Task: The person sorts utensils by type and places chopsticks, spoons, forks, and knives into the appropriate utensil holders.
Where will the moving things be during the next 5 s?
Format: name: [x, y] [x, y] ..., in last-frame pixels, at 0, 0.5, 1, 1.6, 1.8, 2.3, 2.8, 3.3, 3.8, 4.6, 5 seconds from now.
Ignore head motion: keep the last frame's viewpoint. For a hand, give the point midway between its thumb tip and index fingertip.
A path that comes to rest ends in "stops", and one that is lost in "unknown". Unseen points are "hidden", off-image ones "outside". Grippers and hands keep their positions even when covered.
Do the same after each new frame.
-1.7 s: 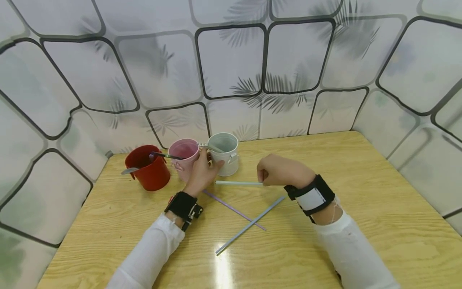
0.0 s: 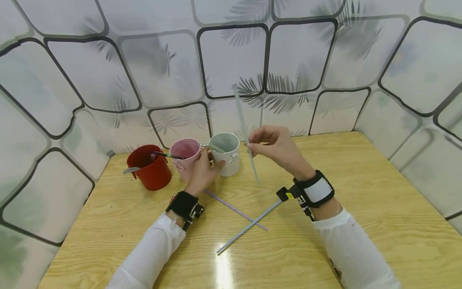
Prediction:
pale green straw: [248, 140] [249, 118] [241, 121] [227, 140] [224, 146] [220, 148] [219, 148] [215, 147] [210, 146] stops
right hand: [248, 145] [248, 128] [239, 127] [229, 145] [227, 148] [225, 151] [225, 152] [225, 154] [222, 154] [220, 154] [222, 172]

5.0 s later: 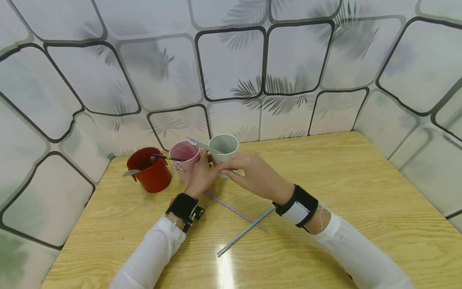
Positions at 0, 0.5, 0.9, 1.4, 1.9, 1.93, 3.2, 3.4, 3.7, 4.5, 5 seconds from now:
light blue straw: [253, 224] [253, 224] [253, 224] [252, 225] [253, 225] [253, 225] [254, 223] [253, 222] [251, 221] [247, 198] [242, 174]
right hand: [222, 174] [231, 196] [242, 214] [249, 225] [253, 228] [253, 228] [253, 225] [253, 224] [251, 222] [247, 201] [241, 178]

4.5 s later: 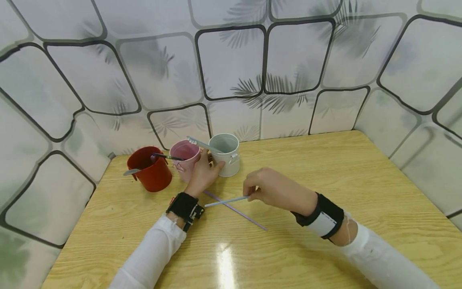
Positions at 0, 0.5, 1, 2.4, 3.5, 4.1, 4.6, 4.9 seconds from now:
light blue straw: [247, 197] [242, 174] [240, 155] [229, 145] [219, 150] [216, 149] stops
right hand: [247, 201] [241, 178] [240, 159] [227, 146] [224, 153] [223, 154] [226, 161] [223, 170]

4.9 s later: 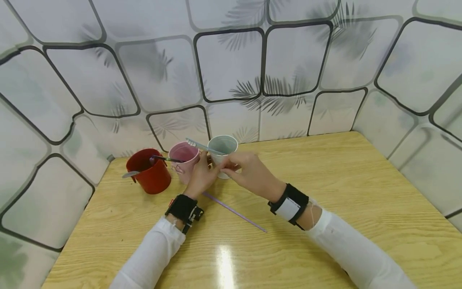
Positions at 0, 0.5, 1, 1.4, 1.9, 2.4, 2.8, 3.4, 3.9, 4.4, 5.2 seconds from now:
purple straw: [235, 212] [235, 212] [235, 212] [235, 212] [235, 213] [235, 211] [238, 209] [253, 205] [252, 177] [248, 140] [241, 129]
right hand: [222, 172] [224, 198] [224, 206] [226, 208] [226, 207] [228, 205] [238, 208] [254, 206] [251, 177] [249, 144] [242, 132]

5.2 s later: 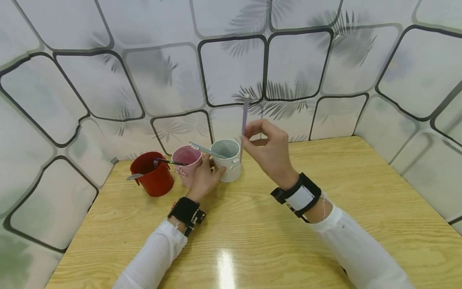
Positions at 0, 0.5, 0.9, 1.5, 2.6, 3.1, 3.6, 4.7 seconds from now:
purple straw: [243, 132] [235, 133] [230, 139] [225, 146] [218, 154] stops
left hand: [219, 159] [220, 159] [220, 159] [220, 159] [220, 158] [219, 159] [220, 158] [219, 174]
right hand: [244, 135] [235, 134] [230, 141] [226, 150] [224, 158] [224, 159] [225, 160] [240, 155]

